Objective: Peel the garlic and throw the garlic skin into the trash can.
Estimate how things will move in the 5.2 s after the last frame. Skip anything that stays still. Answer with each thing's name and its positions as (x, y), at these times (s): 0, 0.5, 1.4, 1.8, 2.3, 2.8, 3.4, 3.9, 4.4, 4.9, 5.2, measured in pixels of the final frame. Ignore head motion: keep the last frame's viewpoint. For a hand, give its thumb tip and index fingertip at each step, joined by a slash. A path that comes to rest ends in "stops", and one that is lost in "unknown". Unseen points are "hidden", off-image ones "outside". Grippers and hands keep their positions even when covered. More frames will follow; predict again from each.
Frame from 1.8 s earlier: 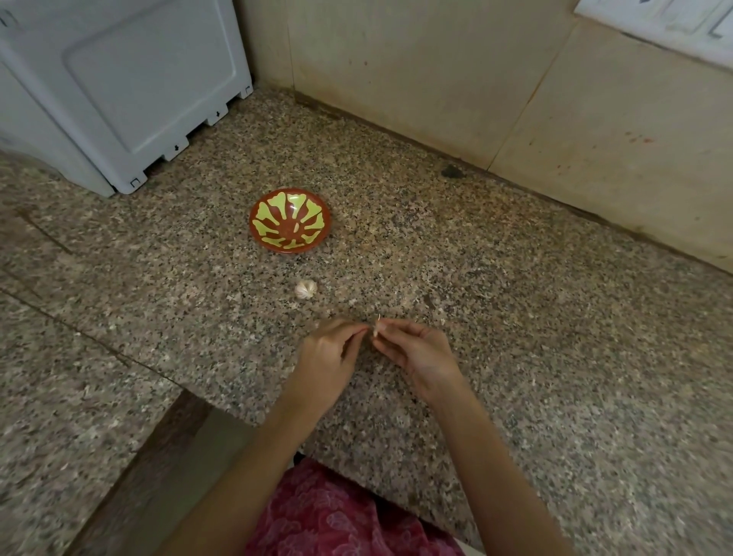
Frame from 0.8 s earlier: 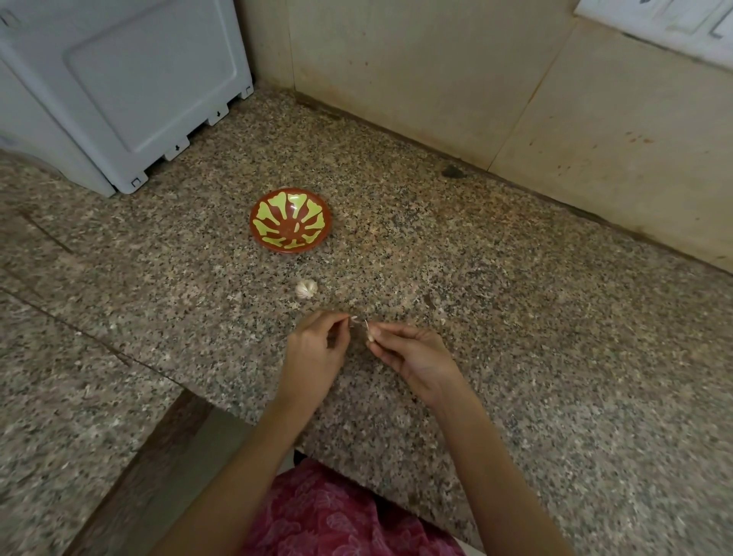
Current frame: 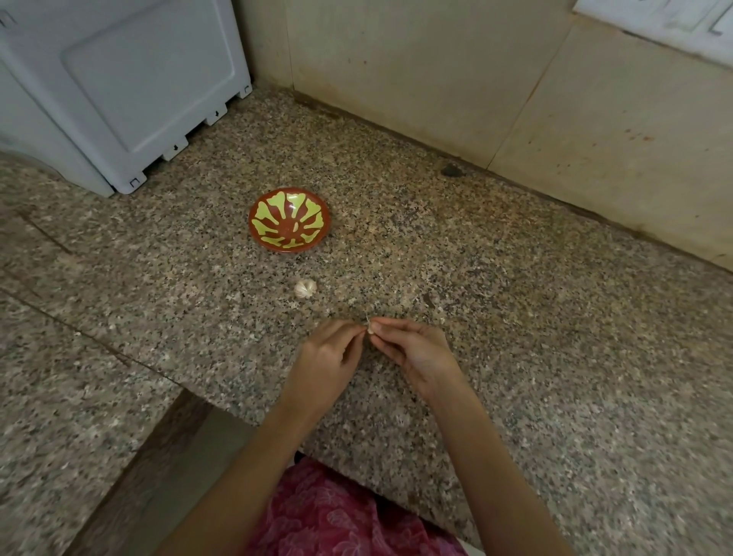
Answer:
left hand: (357, 341)/(363, 328) (356, 339)/(363, 329) (344, 330)/(348, 319) (360, 341)/(368, 326) (360, 342)/(368, 328) (362, 336)/(364, 327) (350, 322)/(356, 311) (355, 319)/(363, 321) (350, 321)/(359, 312) (361, 316)/(365, 311) (359, 321)/(365, 312)

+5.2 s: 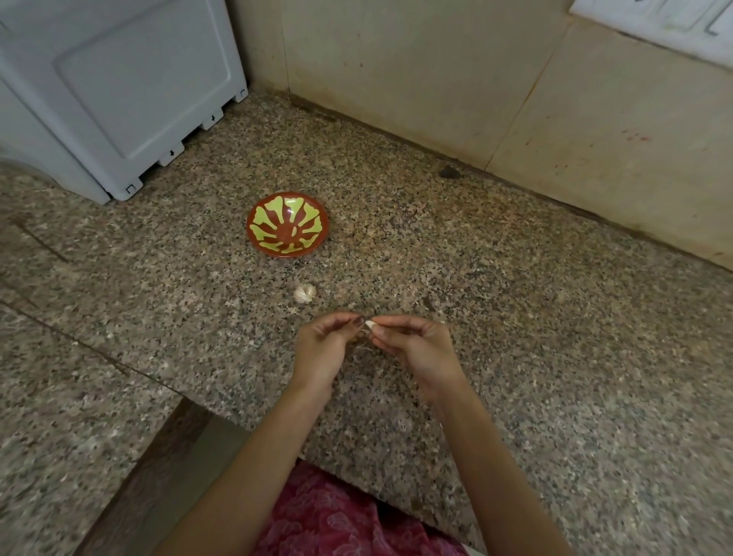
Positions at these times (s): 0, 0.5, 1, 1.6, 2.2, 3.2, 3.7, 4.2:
left hand: (359, 326)/(365, 316) (358, 323)/(364, 316) (358, 321)/(365, 315) (354, 320)/(360, 313) (364, 323)/(371, 313) (361, 320)/(363, 309) (352, 315)/(361, 309) (348, 313)/(355, 311)
right hand: (373, 335)/(374, 322) (375, 329)/(375, 319) (377, 332)/(375, 318) (382, 332)/(380, 317) (381, 319)/(378, 312) (379, 324)/(371, 308) (368, 314)/(368, 308) (370, 314)/(364, 309)

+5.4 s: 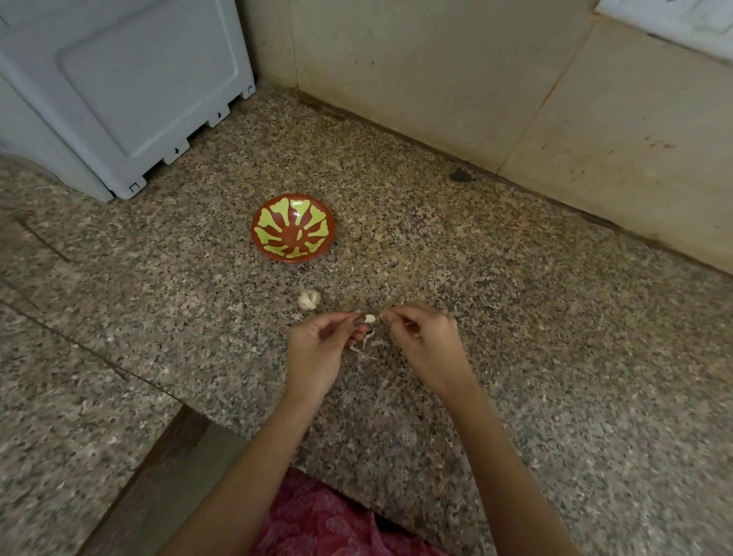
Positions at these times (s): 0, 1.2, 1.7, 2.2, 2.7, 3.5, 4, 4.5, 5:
garlic clove: (369, 319) (372, 321) (371, 317) (369, 313) (375, 276) stops
papery garlic skins: (364, 349) (364, 349) (364, 349) (364, 349) (364, 349) (365, 361) (366, 369) (352, 368) (347, 373)
left hand: (354, 322)/(361, 317) (359, 326)/(364, 320) (355, 323)/(361, 313) (356, 315)/(362, 309) (334, 321)/(341, 314) (320, 341)/(327, 328) (322, 358)/(334, 351) (337, 350)/(359, 343) (342, 355)/(356, 350)
right hand: (390, 317)/(384, 311) (385, 319)/(379, 316) (384, 328)/(385, 322) (378, 318)/(373, 305) (381, 275)/(382, 270) (347, 363)/(339, 333) (400, 396)/(368, 373) (359, 361)/(347, 350) (362, 355)/(349, 348)

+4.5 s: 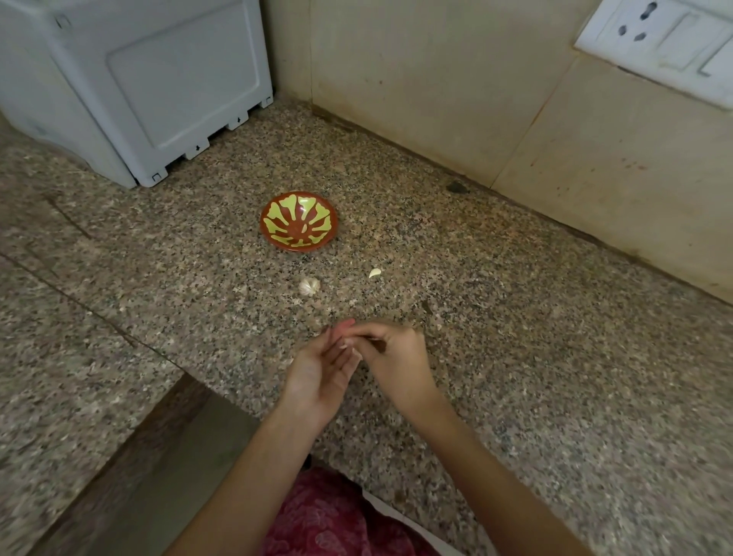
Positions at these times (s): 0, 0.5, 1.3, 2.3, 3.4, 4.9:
papery garlic skins: (345, 343) (340, 347) (291, 358) (293, 366) (304, 368) (302, 373)
left hand: (332, 330)/(352, 325) (336, 334)/(350, 330) (289, 347)/(306, 337) (289, 354)/(306, 342) (301, 356)/(318, 347) (300, 360)/(319, 351)
right hand: (352, 339)/(341, 328) (355, 333)/(343, 326) (366, 394)/(327, 352) (382, 355)/(381, 342) (394, 413)/(362, 389) (369, 381)/(371, 364)

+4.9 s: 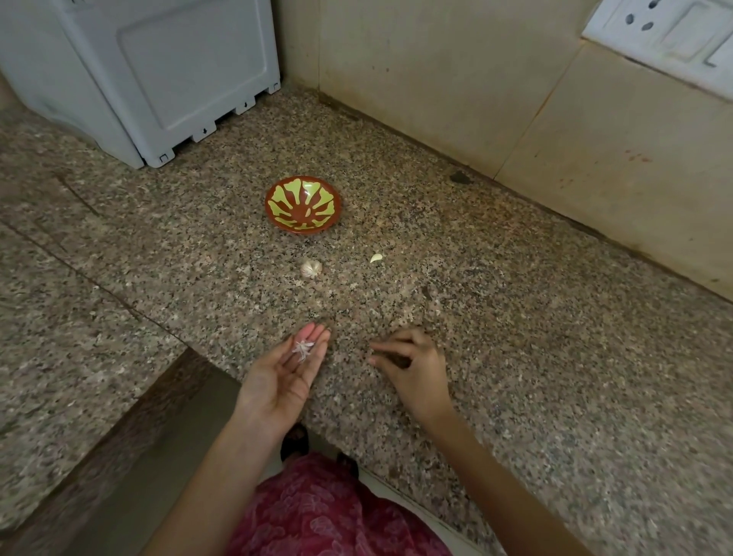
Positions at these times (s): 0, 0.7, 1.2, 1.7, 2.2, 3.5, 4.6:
papery garlic skins: (302, 349) (280, 360) outside outside outside hidden hidden
left hand: (301, 338)/(319, 330) (277, 349)/(297, 336) outside outside outside outside (289, 282)/(297, 263)
right hand: (368, 361)/(370, 345) (360, 316)/(356, 315) outside outside outside outside (375, 263)/(363, 253)

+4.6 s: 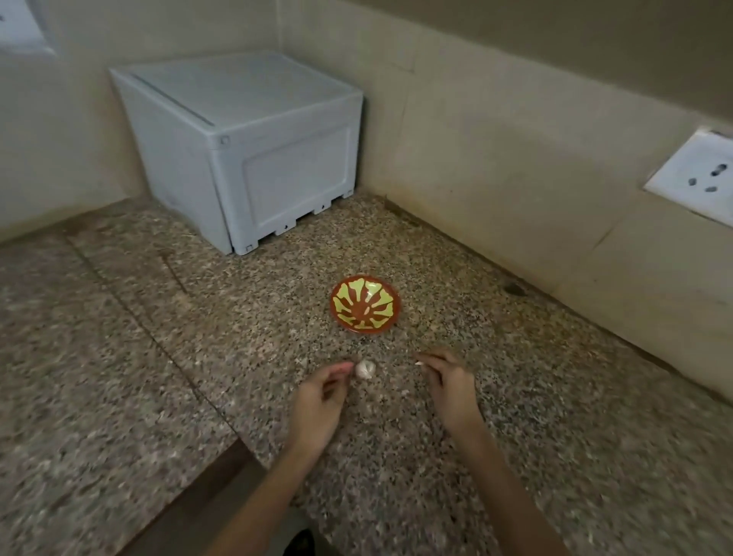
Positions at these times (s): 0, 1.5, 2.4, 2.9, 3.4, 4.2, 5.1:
garlic clove: (419, 363) (364, 314) stops
garlic clove: hidden (370, 366) (409, 396) (409, 404) (408, 411) stops
left hand: (344, 382)/(356, 365) (368, 386)/(365, 364) (367, 392)/(358, 357) (381, 439)/(388, 411) (383, 421)/(394, 398) (401, 420)/(409, 407) (398, 416)/(410, 407)
right hand: (427, 370)/(416, 358) (368, 367)/(373, 365) (415, 405)/(411, 400) (422, 417)/(414, 398) (413, 414)/(411, 405) (414, 419)/(415, 409) (416, 413)/(416, 409)

